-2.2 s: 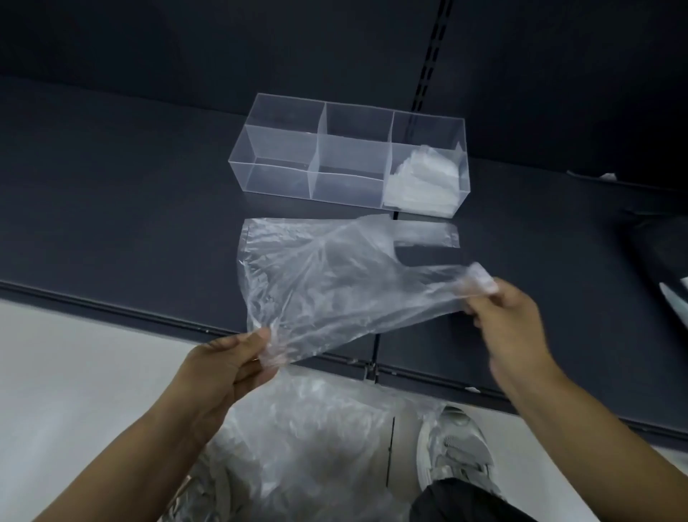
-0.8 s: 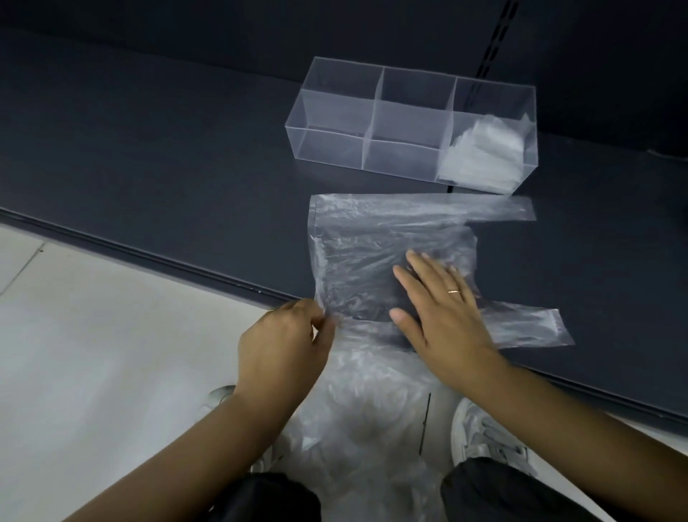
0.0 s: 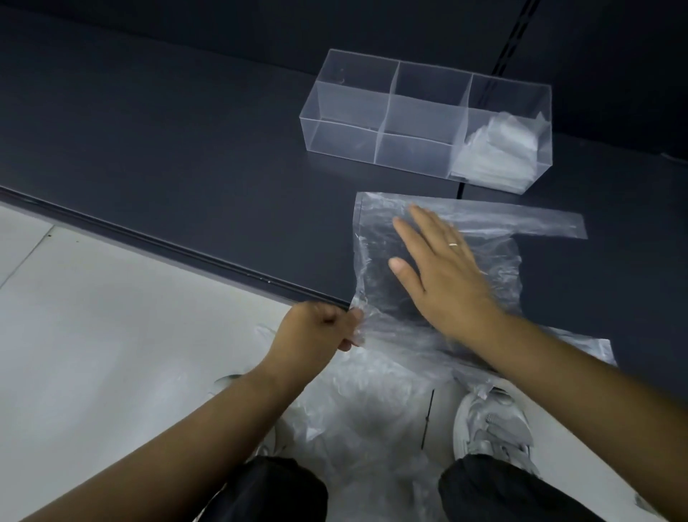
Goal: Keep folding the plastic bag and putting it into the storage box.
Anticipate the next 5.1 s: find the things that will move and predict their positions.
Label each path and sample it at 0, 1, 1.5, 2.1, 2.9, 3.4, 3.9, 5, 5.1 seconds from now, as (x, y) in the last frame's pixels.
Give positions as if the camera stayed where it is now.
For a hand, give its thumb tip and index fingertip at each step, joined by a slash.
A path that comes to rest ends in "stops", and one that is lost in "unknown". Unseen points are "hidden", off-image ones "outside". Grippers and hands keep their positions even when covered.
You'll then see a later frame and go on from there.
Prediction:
clear plastic bag: (430, 274) (432, 278) (421, 274) (430, 252) (434, 248) (417, 253) (424, 246) stops
left hand: (360, 304)/(360, 334) (380, 253)/(364, 212) (354, 329)/(366, 311) (335, 217)/(340, 226) (385, 273)/(385, 225) (371, 293)/(345, 220) (388, 281)/(392, 265) (432, 296)/(421, 237) (429, 295)/(419, 238)
right hand: (395, 256)/(399, 215) (584, 252)/(625, 229) (432, 348)/(430, 303) (584, 262)/(583, 275) (360, 244)/(368, 209) (484, 286)/(491, 248) (491, 272)/(494, 279) (505, 241)/(516, 227) (520, 254)/(526, 241)

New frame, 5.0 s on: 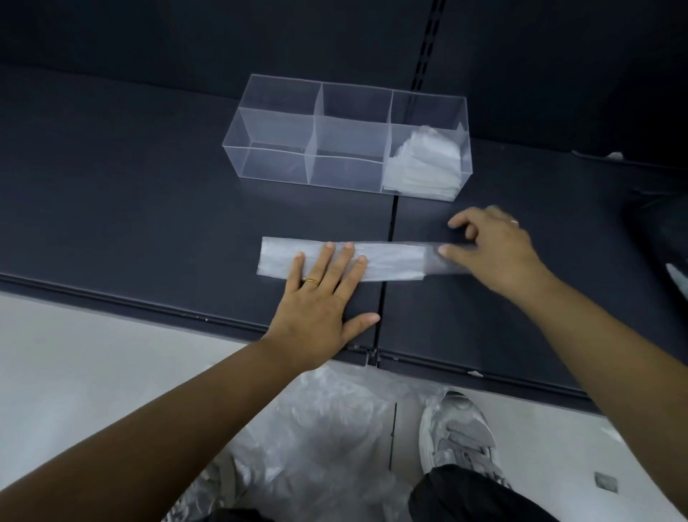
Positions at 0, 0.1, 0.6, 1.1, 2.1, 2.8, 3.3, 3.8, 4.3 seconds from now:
clear plastic bag: (368, 259) (368, 261) (371, 283) (366, 264) (367, 304) (364, 291) (367, 293) (366, 288) (356, 251)
left hand: (373, 313)/(359, 254) (370, 313)/(358, 255) (445, 357)/(431, 275) (401, 274)/(423, 278) (404, 382)/(394, 326) (359, 301)/(359, 327) (363, 302)/(359, 268) (368, 313)/(336, 256) (349, 300)/(299, 250)
right hand: (441, 249)/(450, 234) (456, 260)/(461, 246) (470, 345)/(470, 325) (411, 289)/(389, 286) (419, 325)/(421, 317) (374, 297)/(382, 304) (366, 273)/(374, 288) (389, 287)/(395, 285) (365, 238)/(375, 228)

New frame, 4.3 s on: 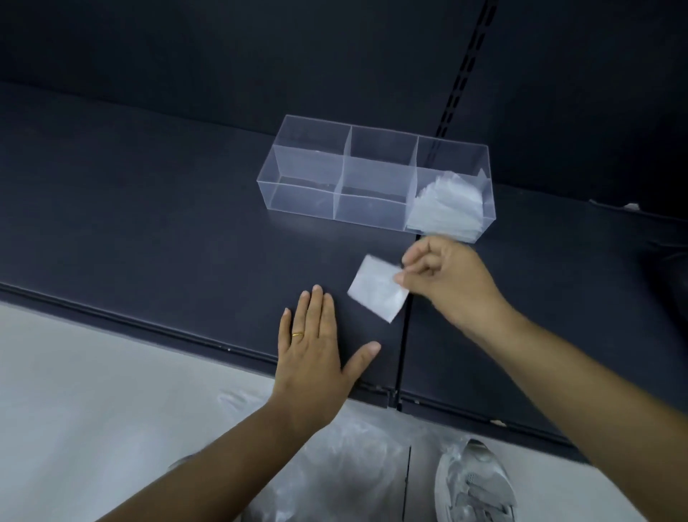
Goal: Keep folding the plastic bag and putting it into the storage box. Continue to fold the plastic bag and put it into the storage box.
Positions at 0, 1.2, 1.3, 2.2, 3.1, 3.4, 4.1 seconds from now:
clear plastic bag: (378, 287) (370, 206) (378, 205) stops
clear plastic bag: hidden hidden hidden (388, 452) (352, 315) (409, 339) (362, 361)
left hand: (375, 340)/(324, 285) (323, 313)/(304, 269) (314, 331)/(298, 286) (359, 429)/(370, 399) (339, 313)/(337, 315) (344, 320)/(320, 349) (341, 263)/(351, 278)
right hand: (392, 278)/(402, 269) (360, 187)/(381, 210) (357, 251)/(362, 261) (382, 371)/(394, 364) (418, 288)/(415, 289) (477, 244)/(476, 265) (440, 327)/(434, 314)

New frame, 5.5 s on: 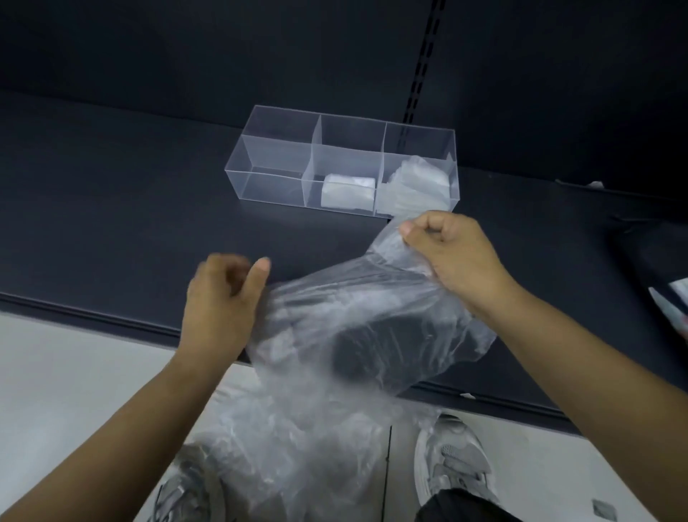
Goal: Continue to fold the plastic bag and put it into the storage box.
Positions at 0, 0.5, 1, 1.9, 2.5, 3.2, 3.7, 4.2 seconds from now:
clear plastic bag: (365, 328) (320, 331) (312, 328) (327, 288) (349, 289) (365, 316) (350, 309) (365, 315)
left hand: (267, 253)/(258, 277) (267, 234)/(266, 251) (244, 245)/(246, 258) (287, 333)/(270, 296) (304, 370)/(274, 315) (315, 398)/(315, 364) (310, 310)/(292, 265) (313, 426)/(311, 349)
right hand: (401, 220)/(402, 243) (449, 233)/(448, 252) (448, 266)/(454, 281) (374, 404)/(378, 326) (489, 350)/(495, 344) (502, 304)/(513, 293) (380, 307)/(391, 263) (426, 322)/(439, 274)

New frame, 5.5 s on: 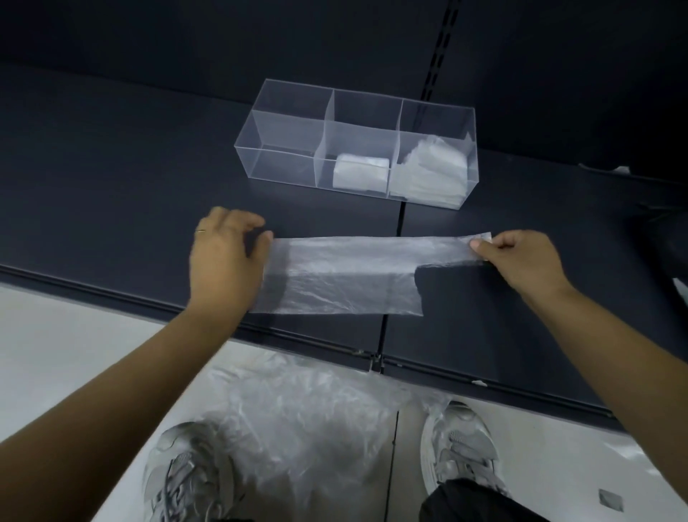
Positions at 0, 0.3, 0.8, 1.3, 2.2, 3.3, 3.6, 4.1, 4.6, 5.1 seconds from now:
clear plastic bag: (349, 274) (355, 274) (355, 276) (356, 275) (362, 271) (369, 268) (368, 268) (398, 286) (389, 284) (382, 292)
left hand: (264, 231)/(260, 227) (331, 292)/(311, 241) (311, 307)/(284, 251) (355, 341)/(346, 281) (309, 278)/(311, 281) (347, 314)/(324, 264) (346, 314)/(324, 263) (383, 336)/(374, 264) (448, 290)/(470, 303) (351, 261)/(357, 272)
right hand: (470, 240)/(481, 257) (399, 245)/(388, 225) (411, 270)/(418, 231) (417, 316)/(418, 307) (405, 279)/(402, 281) (412, 284)/(422, 237) (471, 256)/(470, 249) (498, 307)/(497, 300) (491, 217)/(447, 236) (422, 307)/(421, 304)

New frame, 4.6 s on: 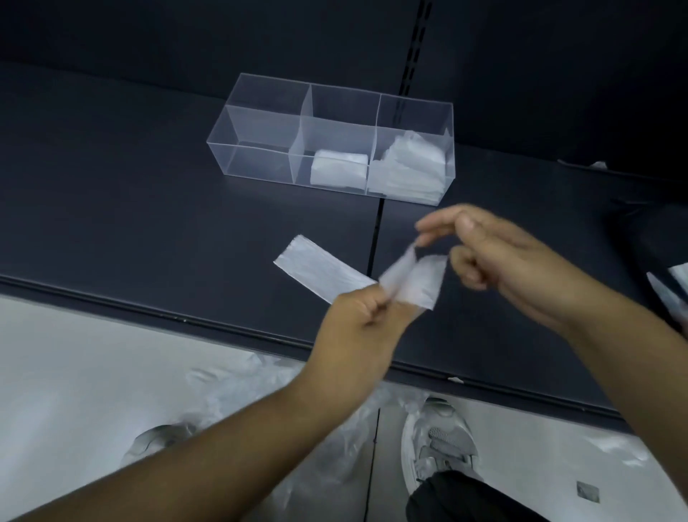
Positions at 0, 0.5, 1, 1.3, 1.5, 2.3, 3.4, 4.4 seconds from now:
clear plastic bag: (360, 282) (360, 291) (354, 287) (344, 281) (344, 274) (335, 265) (324, 262) (287, 86)
left hand: (417, 288)/(439, 301) (327, 259)/(333, 270) (301, 246)/(298, 240) (403, 355)/(382, 285) (377, 320)/(375, 292) (299, 246)/(294, 227) (335, 280)/(283, 236) (330, 289)/(282, 253)
right hand: (458, 213)/(418, 232) (399, 305)/(399, 301) (396, 301)/(397, 294) (393, 297)/(393, 295) (391, 281)/(388, 284) (343, 261)/(353, 263) (337, 269)/(350, 271) (307, 88)/(321, 75)

